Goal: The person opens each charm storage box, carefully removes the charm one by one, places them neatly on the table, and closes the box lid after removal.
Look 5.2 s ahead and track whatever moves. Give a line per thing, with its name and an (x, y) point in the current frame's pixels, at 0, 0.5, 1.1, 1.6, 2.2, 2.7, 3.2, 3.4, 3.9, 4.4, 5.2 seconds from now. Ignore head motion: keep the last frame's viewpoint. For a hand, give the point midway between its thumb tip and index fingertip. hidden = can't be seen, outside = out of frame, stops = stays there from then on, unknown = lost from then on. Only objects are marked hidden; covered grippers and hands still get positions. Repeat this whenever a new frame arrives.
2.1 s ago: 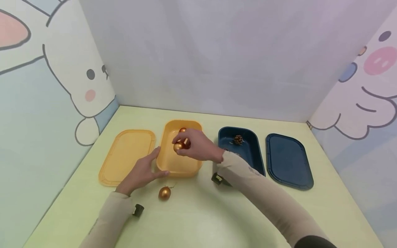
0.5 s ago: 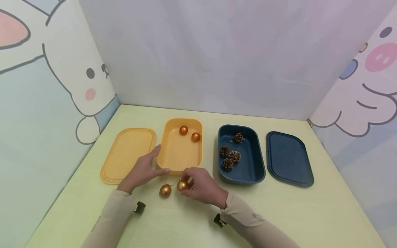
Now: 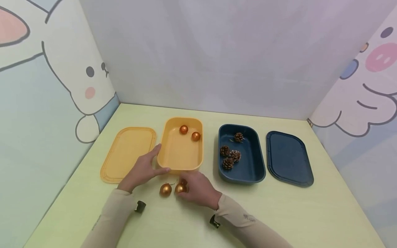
right hand: (178, 193) (176, 193) (173, 193) (174, 192) (179, 182) (179, 154) (179, 129) (180, 129) (180, 128) (180, 130) (180, 132)

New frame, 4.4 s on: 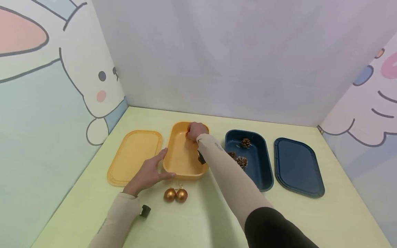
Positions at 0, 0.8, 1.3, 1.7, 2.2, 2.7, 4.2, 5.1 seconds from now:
copper ball ornament: (189, 135) (188, 136) (189, 140) (190, 142) (195, 155) (197, 170) (194, 193) (191, 194)
right hand: (187, 134) (186, 136) (187, 140) (186, 142) (192, 157) (196, 174) (192, 196) (189, 198)

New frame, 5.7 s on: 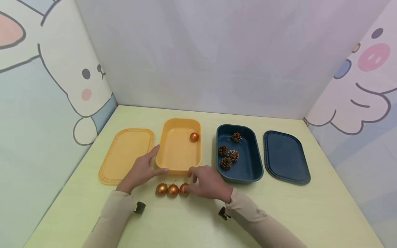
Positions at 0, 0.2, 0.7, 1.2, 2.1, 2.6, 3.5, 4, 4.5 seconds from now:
copper ball ornament: (194, 137) (194, 137) (194, 137) (194, 137) (192, 138) (192, 138) (189, 137) (186, 146) (194, 153)
right hand: (185, 186) (186, 182) (189, 140) (190, 132) (193, 136) (193, 137) (187, 138) (184, 147) (192, 156)

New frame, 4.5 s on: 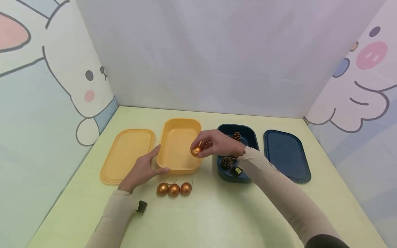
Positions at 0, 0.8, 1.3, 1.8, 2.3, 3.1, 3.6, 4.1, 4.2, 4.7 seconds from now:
copper ball ornament: (196, 151) (203, 172) (201, 180) (199, 186) (198, 189) stops
right hand: (194, 155) (201, 177) (199, 186) (198, 190) (197, 193) (196, 192) (197, 190) (201, 183) (201, 182) (205, 173)

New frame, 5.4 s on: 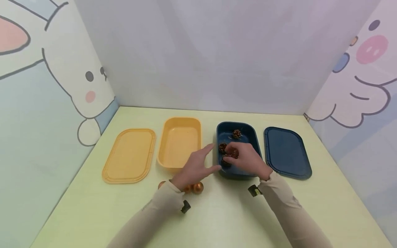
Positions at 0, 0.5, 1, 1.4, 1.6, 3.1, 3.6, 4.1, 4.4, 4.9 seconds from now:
brown pine cone: (226, 163) (227, 159) (225, 158) (227, 156) (230, 155) (215, 187) (213, 187) (210, 187) stops
left hand: (218, 156) (224, 163) (225, 162) (224, 162) stops
right hand: (225, 158) (228, 159) (227, 160) (227, 159) (228, 159) (213, 193) stops

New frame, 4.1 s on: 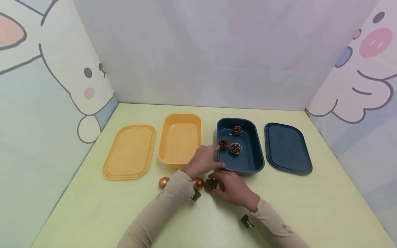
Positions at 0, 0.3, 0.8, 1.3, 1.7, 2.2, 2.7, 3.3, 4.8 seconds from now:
brown pine cone: (224, 144) (224, 144) (224, 144) (224, 144) (224, 144) (224, 144) (224, 144) (223, 143) (226, 134)
right hand: (212, 187) (212, 189) (213, 187) (216, 187) (224, 181) (233, 156) (231, 140) (224, 141) (221, 139)

